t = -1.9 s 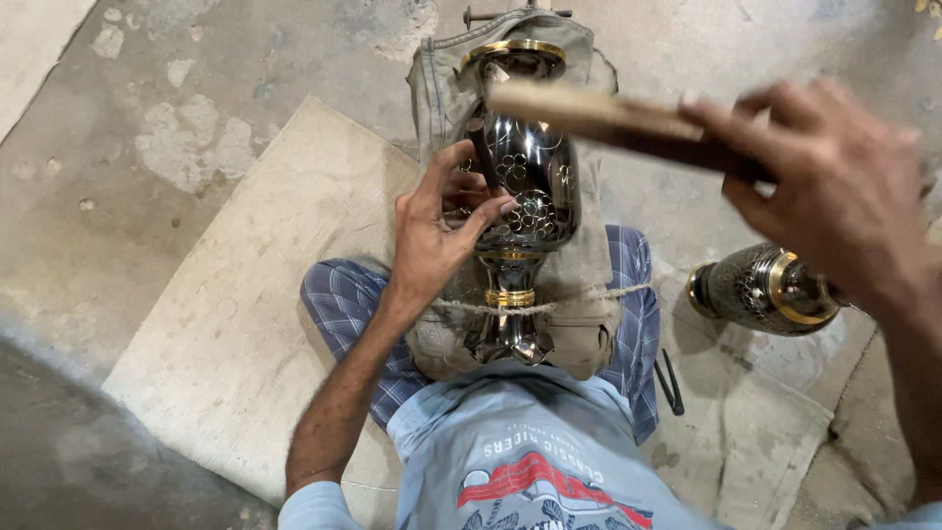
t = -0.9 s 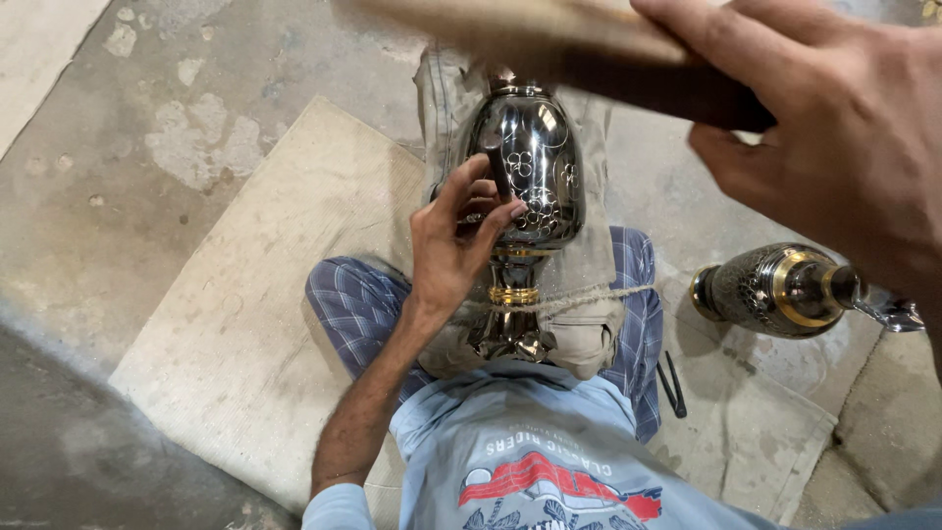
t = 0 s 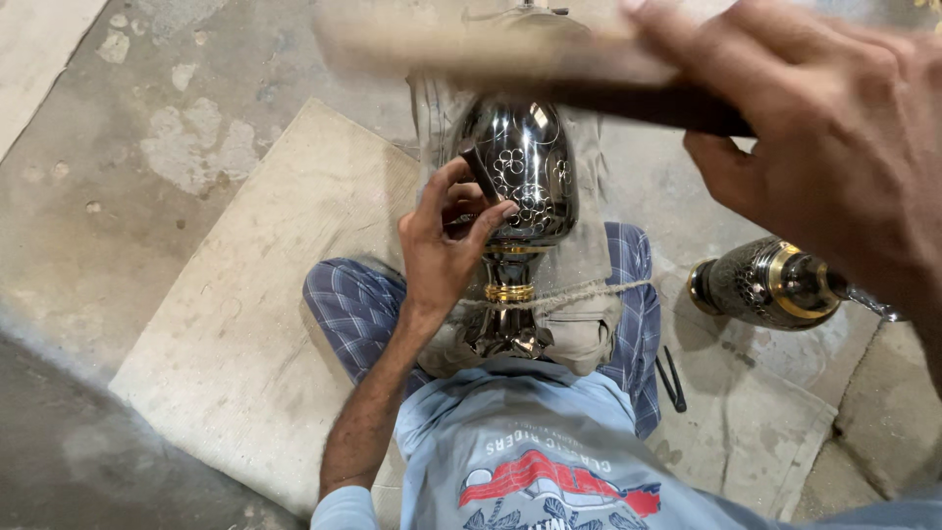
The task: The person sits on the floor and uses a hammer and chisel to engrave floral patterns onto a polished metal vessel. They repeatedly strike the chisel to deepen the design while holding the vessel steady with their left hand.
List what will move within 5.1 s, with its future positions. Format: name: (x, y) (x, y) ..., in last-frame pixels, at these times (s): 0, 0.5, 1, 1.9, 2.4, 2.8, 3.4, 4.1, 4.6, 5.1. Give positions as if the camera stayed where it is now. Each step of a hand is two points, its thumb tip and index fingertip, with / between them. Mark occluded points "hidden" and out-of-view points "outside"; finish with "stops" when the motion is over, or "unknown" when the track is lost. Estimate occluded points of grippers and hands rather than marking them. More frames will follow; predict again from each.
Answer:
wooden mallet stick: (559, 71) (701, 150) (660, 260) (759, 228) (697, 106) (582, 100) (646, 146) (803, 134) (692, 281) (631, 197)
dark metal chisel: (484, 178) (579, 188) (578, 239) (576, 209) (504, 180) (497, 176) (526, 184) (566, 198) (586, 243) (556, 171)
left hand: (505, 205)/(475, 163) (540, 224)/(576, 181) (532, 231)/(592, 222) (531, 231)/(571, 196) (518, 208)/(507, 162) (514, 209)/(496, 164) (522, 220)/(524, 173) (529, 228)/(559, 184) (525, 232)/(582, 226) (528, 214)/(552, 162)
right hand: (692, 117)/(643, 30) (723, 203)/(750, 166) (664, 272)/(672, 260) (679, 250)/(694, 245) (733, 168)/(776, 101) (719, 137)/(682, 66) (706, 184)/(698, 129) (696, 211)/(704, 199) (667, 239)/(689, 227) (669, 260)/(675, 202)

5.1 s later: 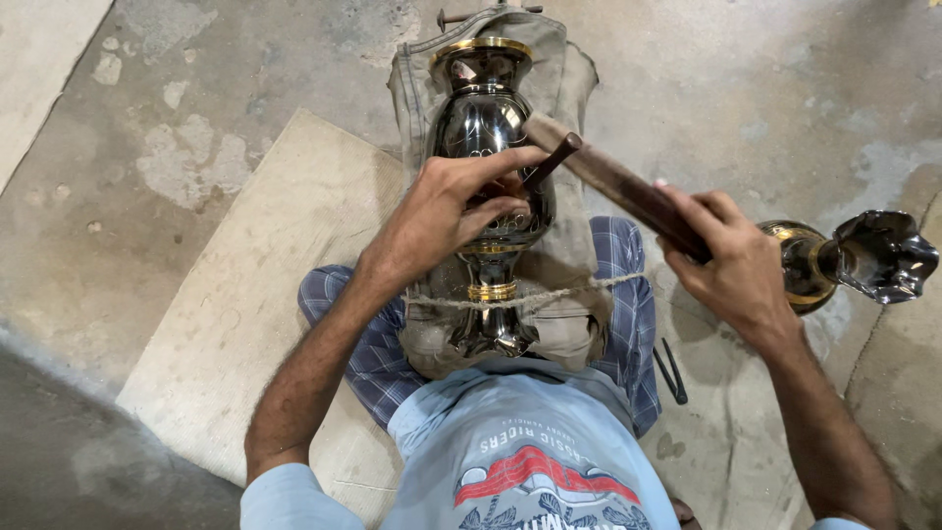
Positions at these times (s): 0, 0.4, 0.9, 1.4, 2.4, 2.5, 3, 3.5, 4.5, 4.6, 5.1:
wooden mallet stick: (626, 190) (700, 148) (665, 140) (631, 115) (645, 169) (667, 176) (662, 239) (769, 282) (637, 250) (723, 260) (738, 159)
dark metal chisel: (546, 168) (550, 172) (513, 168) (491, 175) (547, 183) (548, 177) (567, 221) (522, 140) (555, 218) (556, 212) (540, 171)
left hand: (520, 212)/(541, 159) (518, 212)/(542, 166) (507, 196)/(512, 152) (505, 204)/(486, 159) (516, 219)/(539, 175) (518, 210)/(544, 166) (522, 233)/(570, 209) (501, 185)/(521, 128) (497, 212)/(555, 207) (513, 214)/(566, 194) (502, 201)/(538, 157)
right hand: (667, 251)/(670, 192) (748, 184)/(764, 139) (742, 174)/(716, 119) (708, 128)/(679, 63) (704, 206)/(699, 158) (696, 222)/(701, 160) (669, 272)/(695, 238) (629, 300)/(664, 281) (631, 283)/(643, 262) (635, 282)/(651, 262) (670, 252)/(716, 202)

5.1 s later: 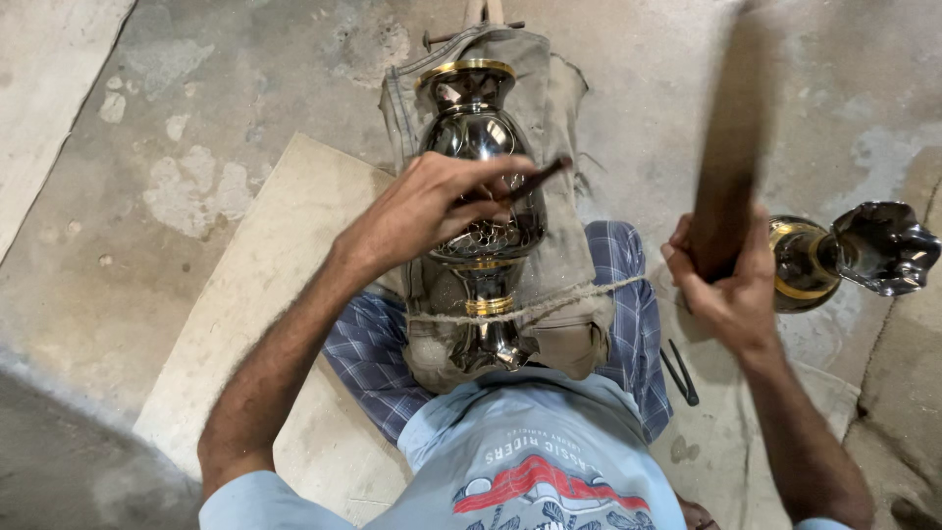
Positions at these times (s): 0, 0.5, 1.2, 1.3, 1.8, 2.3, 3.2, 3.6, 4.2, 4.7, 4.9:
wooden mallet stick: (734, 155) (681, 116) (652, 159) (681, 160) (724, 282) (623, 243) (785, 247) (643, 214) (657, 172) (697, 110) (673, 114)
dark metal chisel: (536, 180) (514, 157) (541, 180) (543, 186) (555, 234) (556, 202) (555, 216) (545, 196) (528, 146) stops
left hand: (500, 211)/(534, 166) (492, 201)/(512, 160) (509, 221)/(539, 171) (506, 222)/(543, 176) (503, 235)/(554, 216) (514, 226)/(561, 189) (510, 228)/(559, 200) (504, 221)/(542, 182) (507, 196)/(522, 140) (510, 193)/(531, 138) (508, 192)/(521, 137)
right hand: (673, 251)/(716, 199) (714, 192)/(726, 111) (681, 233)/(710, 160) (687, 241)/(717, 174) (674, 266)/(699, 237) (639, 291)/(655, 235) (681, 254)/(699, 236) (676, 258)/(675, 213) (665, 249)/(690, 182) (691, 198)/(702, 127) (688, 181)/(693, 114)

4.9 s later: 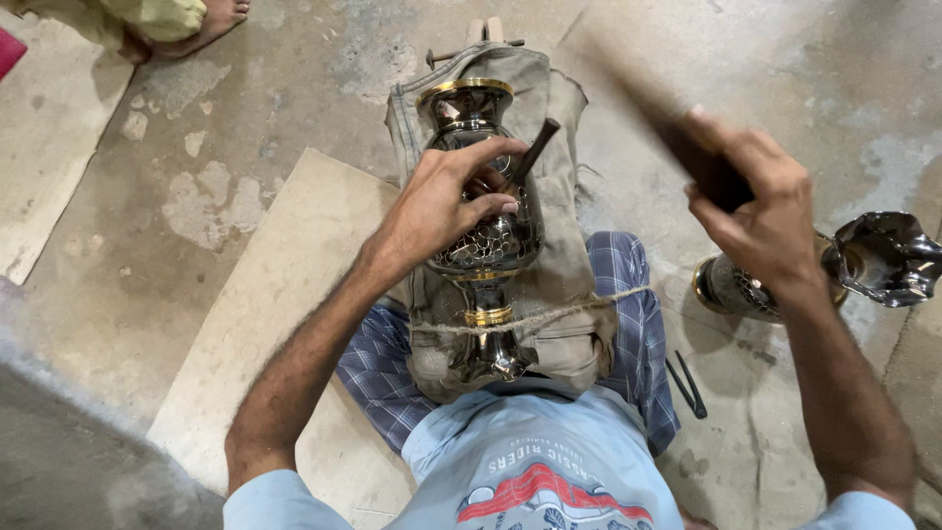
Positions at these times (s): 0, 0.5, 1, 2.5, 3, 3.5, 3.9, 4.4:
wooden mallet stick: (677, 125) (652, 136) (670, 91) (653, 171) (674, 162) (651, 154) (724, 209) (600, 281)
dark metal chisel: (533, 153) (501, 141) (514, 147) (531, 165) (536, 163) (517, 154) (367, 190) (408, 261)
left hand: (513, 203)/(526, 149) (508, 200)/(497, 140) (514, 198)/(508, 144) (509, 209)/(525, 156) (512, 214)/(528, 158) (513, 202)/(513, 153) (403, 218)/(367, 179) (425, 272)/(428, 257)
right hand: (694, 191)/(698, 124) (703, 180)/(673, 117) (710, 156)/(695, 87) (702, 227)/(683, 164) (724, 203)/(727, 135) (705, 197)/(696, 133) (646, 283)/(668, 241) (560, 329)/(570, 305)

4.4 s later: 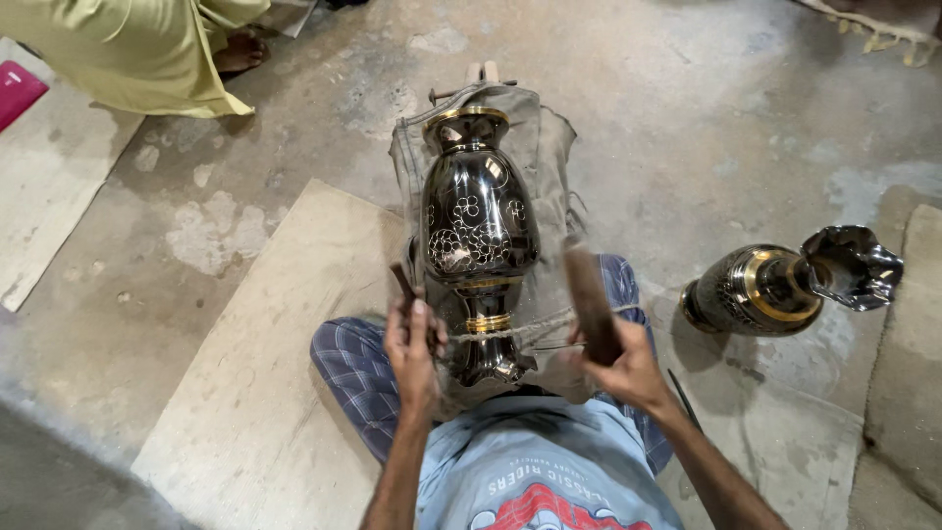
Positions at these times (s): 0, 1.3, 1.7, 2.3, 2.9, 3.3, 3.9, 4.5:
wooden mallet stick: (592, 306) (652, 326) (690, 258) (626, 225) (641, 267) (655, 279) (753, 220) (624, 192)
dark metal chisel: (405, 289) (463, 198) (533, 198) (563, 229) (568, 248) (574, 250) (567, 210) (476, 195)
polished dark metal vase with gold bands: (478, 228) (483, 227) (490, 268) stops
left hand: (421, 299)/(424, 285) (478, 227)/(462, 163) (506, 226)/(536, 180) (513, 233)/(564, 213) (520, 224)/(569, 228) (524, 231)/(576, 226) (509, 217)/(547, 197) (498, 220)/(466, 184)
right hand: (555, 355)/(564, 330) (582, 336)/(599, 339) (608, 323)/(634, 297) (609, 299)/(636, 282) (619, 301)/(630, 300) (626, 304)/(646, 299) (667, 287)/(694, 280) (706, 251)/(696, 193)

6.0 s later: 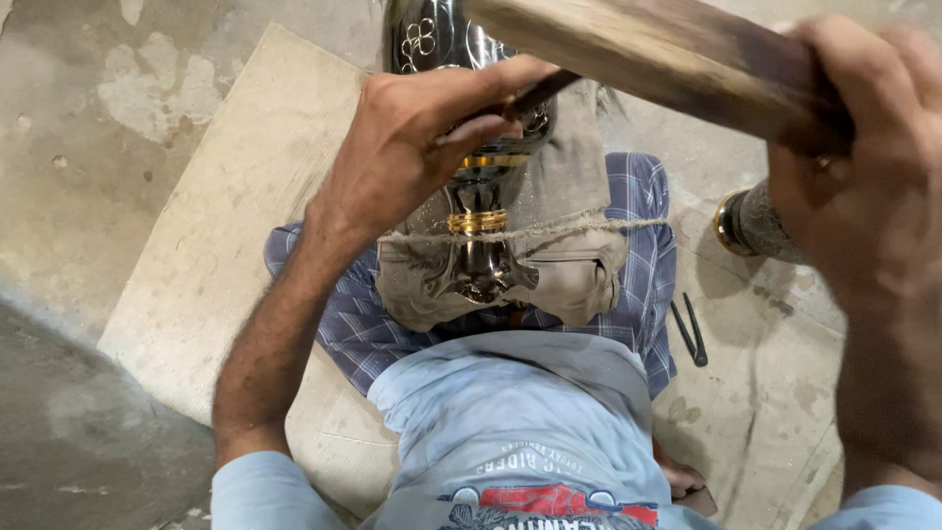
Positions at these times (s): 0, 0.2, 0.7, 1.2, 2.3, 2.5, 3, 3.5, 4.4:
wooden mallet stick: (677, 62) (678, 97) (692, 111) (844, 98) (820, 227) (691, 120) (816, 185) (770, 171) (879, 60)
dark metal chisel: (539, 93) (567, 109) (568, 54) (576, 77) (591, 146) (598, 107) (600, 140) (603, 128) (558, 69)
left hand: (516, 124)/(545, 64) (510, 135)/(559, 87) (520, 111)/(555, 30) (521, 127)/(563, 44) (524, 120)/(587, 108) (534, 125)/(595, 91) (530, 122)/(593, 109) (523, 111)/(591, 94) (513, 122)/(545, 46)
right hand: (788, 124)/(843, 83) (750, 154)/(778, 122) (685, 194)/(730, 128) (769, 155)/(850, 84) (701, 192)/(744, 168) (689, 199)/(719, 147) (679, 215)/(719, 188) (690, 206)/(722, 178) (759, 125)/(816, 82)

